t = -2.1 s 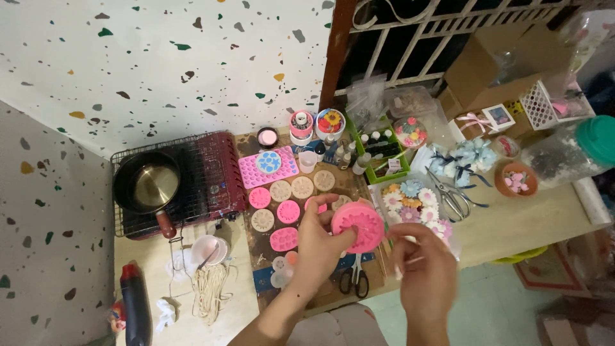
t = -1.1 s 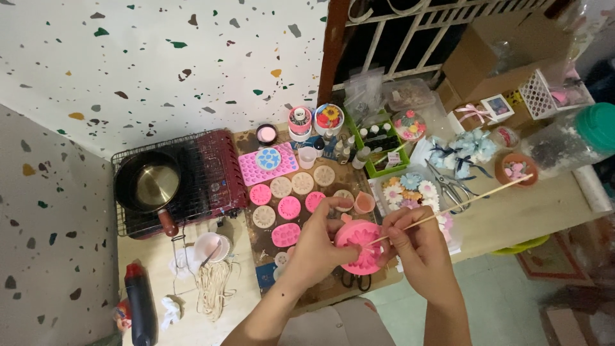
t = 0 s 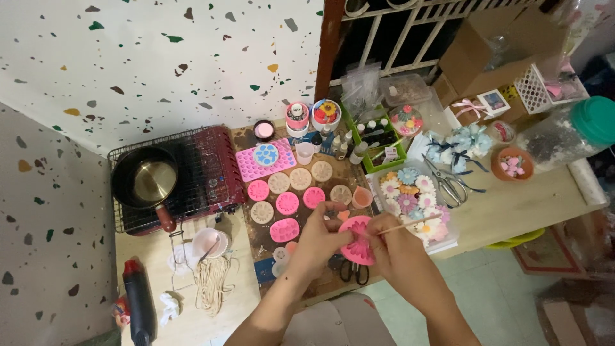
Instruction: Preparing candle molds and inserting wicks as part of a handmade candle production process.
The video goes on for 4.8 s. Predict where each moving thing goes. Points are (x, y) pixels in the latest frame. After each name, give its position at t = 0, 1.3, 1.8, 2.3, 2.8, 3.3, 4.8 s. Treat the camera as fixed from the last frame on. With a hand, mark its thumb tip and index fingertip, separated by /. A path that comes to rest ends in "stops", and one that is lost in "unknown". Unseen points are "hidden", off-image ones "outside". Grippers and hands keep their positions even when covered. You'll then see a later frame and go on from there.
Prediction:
round pink silicone flower mold: (358, 240) (344, 171) stops
thin wooden skewer: (408, 224) hidden (349, 162) (329, 206) (328, 236) (287, 228) (312, 189)
round beige silicone flower mold: (261, 212) (261, 212) (261, 212) (261, 212) (261, 212) (261, 212) (308, 204)
left hand: (352, 235)/(344, 209) (271, 218)/(275, 211) (239, 236)/(243, 232) (262, 251)/(248, 243) (259, 250)/(254, 248) (270, 246)/(264, 246) (292, 210)/(293, 201)
right hand: (369, 237)/(375, 229) (358, 177)/(364, 180) (349, 174)/(353, 177) (330, 220)/(339, 224) (332, 249)/(338, 250) (288, 250)/(288, 249) (316, 212)/(317, 204)

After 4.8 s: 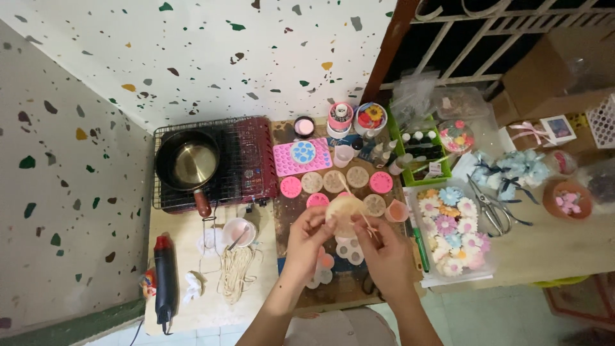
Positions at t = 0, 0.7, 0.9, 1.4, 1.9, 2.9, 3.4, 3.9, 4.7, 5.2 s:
thin wooden skewer: (357, 204) (347, 215) (347, 213) (373, 206) (355, 222) (462, 236) (448, 243) (417, 257) (335, 226) (368, 236)
round beige silicone flower mold: (346, 215) (355, 224) (357, 224) (357, 225) (361, 239) (369, 261) (368, 258) (366, 246) (348, 239) (296, 214)
left hand: (332, 222)/(333, 212) (347, 236)/(345, 221) (353, 238)/(349, 223) (348, 232)/(347, 220) (355, 240)/(349, 220) (367, 261)/(363, 224) (364, 256)/(356, 222) (354, 237)/(358, 229) (335, 236)/(337, 227) (290, 216)/(290, 215)
right hand: (358, 228)/(359, 219) (361, 234)/(366, 227) (363, 234)/(369, 227) (368, 237)/(369, 233) (368, 244)/(372, 239) (413, 244)/(408, 243) (395, 244)/(394, 246) (438, 237)/(422, 237) (346, 246)/(351, 238) (366, 257)/(374, 247)

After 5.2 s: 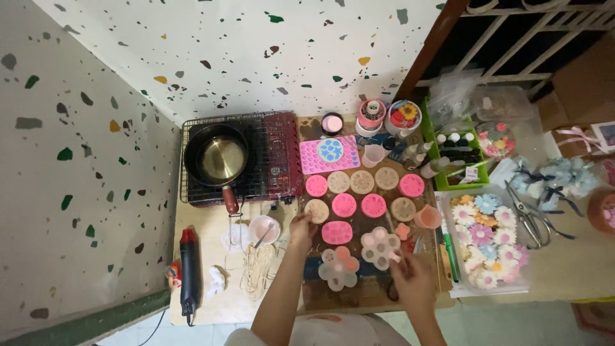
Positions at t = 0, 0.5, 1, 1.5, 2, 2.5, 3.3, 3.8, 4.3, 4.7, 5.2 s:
thin wooden skewer: (394, 240) (412, 263) (408, 262) (405, 262) (390, 260) (341, 233) (417, 250) (416, 230) (419, 202) (440, 225) (423, 228)
round pink silicone flower mold: (344, 206) (344, 206) (344, 206) (344, 206) (344, 206) (344, 206) (347, 198) (355, 187) (398, 216) (412, 238) (416, 249)
left hand: (311, 211)/(310, 211) (309, 212)/(309, 205) (314, 213)/(314, 209) (311, 252)/(305, 245) (305, 245)/(304, 243) (329, 252)/(324, 244) (340, 199)/(331, 190) (348, 193)/(345, 188) (381, 218)/(382, 201) (397, 242)/(391, 209) (407, 253)/(394, 218)
right hand: (391, 261)/(400, 252) (407, 284)/(413, 279) (405, 281)/(411, 274) (402, 281)/(408, 275) (387, 280)/(392, 273) (334, 255)/(333, 251) (399, 264)/(392, 262) (394, 247)/(394, 246) (409, 230)/(420, 214) (423, 249)/(429, 243) (424, 260)/(432, 244)

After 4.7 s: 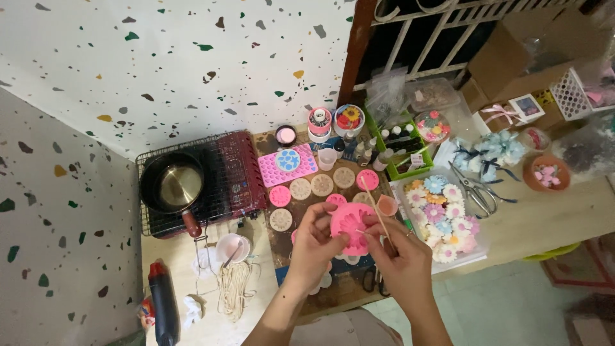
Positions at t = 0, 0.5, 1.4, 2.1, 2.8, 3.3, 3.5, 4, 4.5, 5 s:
thin wooden skewer: (378, 212) (365, 218) (351, 222) (440, 258) (444, 282) (402, 244) (395, 243) (349, 223) (380, 227) (420, 265)
round pink silicone flower mold: (353, 229) (359, 237) (357, 238) (309, 215) stops
left hand: (346, 236)/(337, 207) (357, 244)/(340, 214) (358, 248)/(337, 222) (304, 216)/(305, 214) (290, 222)/(288, 217) (295, 258)/(285, 248) (294, 261)/(287, 252) (328, 246)/(331, 249) (361, 245)/(357, 242) (343, 202)/(336, 192)
right hand: (368, 237)/(372, 231) (371, 247)/(375, 231) (363, 247)/(369, 236) (424, 268)/(417, 269) (426, 292)/(430, 290) (395, 264)/(394, 271) (391, 267)/(390, 269) (339, 248)/(335, 243) (371, 244)/(366, 248) (404, 273)/(401, 271)

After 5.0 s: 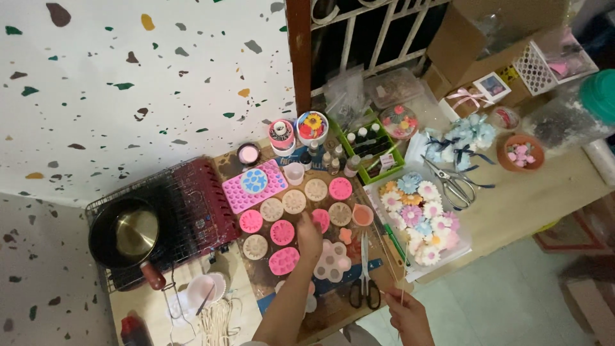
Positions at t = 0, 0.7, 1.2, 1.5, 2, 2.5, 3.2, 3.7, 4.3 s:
thin wooden skewer: (404, 284) (381, 238) (372, 259) (381, 279) (411, 310) (439, 272) (396, 287) (412, 295) (444, 267)
round pink silicone flower mold: (319, 220) (356, 261) (356, 297) (354, 300) (364, 338) (362, 345) (348, 328) (342, 321) (343, 309)
short white candle wick: hidden hidden hidden hidden (376, 335) (372, 343) hidden hidden (352, 305)
left hand: (317, 224)/(309, 214) (347, 259)/(348, 251) (355, 301)/(339, 261) (351, 296)/(333, 261) (358, 331)/(349, 276) (355, 342)/(351, 281) (344, 329)/(324, 272) (337, 317)/(318, 267) (335, 299)/(321, 260)
right hand: (388, 295)/(385, 292) (369, 263)/(382, 241) (371, 293)/(390, 268) (368, 305)/(382, 280) (399, 318)/(404, 312) (396, 305)/(402, 298) (368, 298)/(374, 293) (358, 301)/(367, 296) (378, 286)/(385, 277)

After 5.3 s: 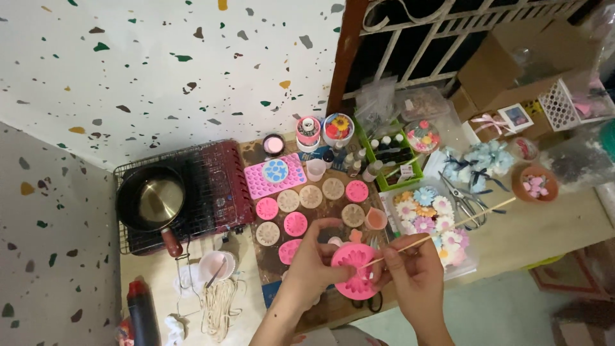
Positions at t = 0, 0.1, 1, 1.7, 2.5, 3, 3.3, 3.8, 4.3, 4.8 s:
thin wooden skewer: (440, 232) (439, 232) (425, 256) (440, 238) (479, 329) (469, 335) (462, 339) (402, 327) (399, 319) (447, 304)
round pink silicone flower mold: (357, 271) (357, 271) (354, 280) (358, 291) (355, 276) (358, 285) (355, 286) (352, 286) (352, 280) (351, 276)
short white candle wick: (363, 273) (363, 273) hidden (363, 293) (363, 278) (365, 288) (361, 289) (359, 289) (359, 285) (360, 280)
left hand: (350, 273)/(339, 224) (349, 273)/(339, 223) (350, 280)/(336, 228) (354, 293)/(342, 231) (352, 277)/(334, 230) (353, 287)/(335, 237) (351, 288)/(332, 238) (346, 285)/(328, 239) (343, 277)/(324, 239) (348, 277)/(327, 234)
right hand: (390, 251)/(396, 247) (388, 253)/(394, 248) (370, 270)/(377, 267) (384, 266)/(392, 262) (406, 292)/(421, 294) (397, 299)/(411, 304) (394, 303)/(407, 307) (378, 308)/(389, 310) (369, 302)/(374, 303) (380, 289)/(388, 284)

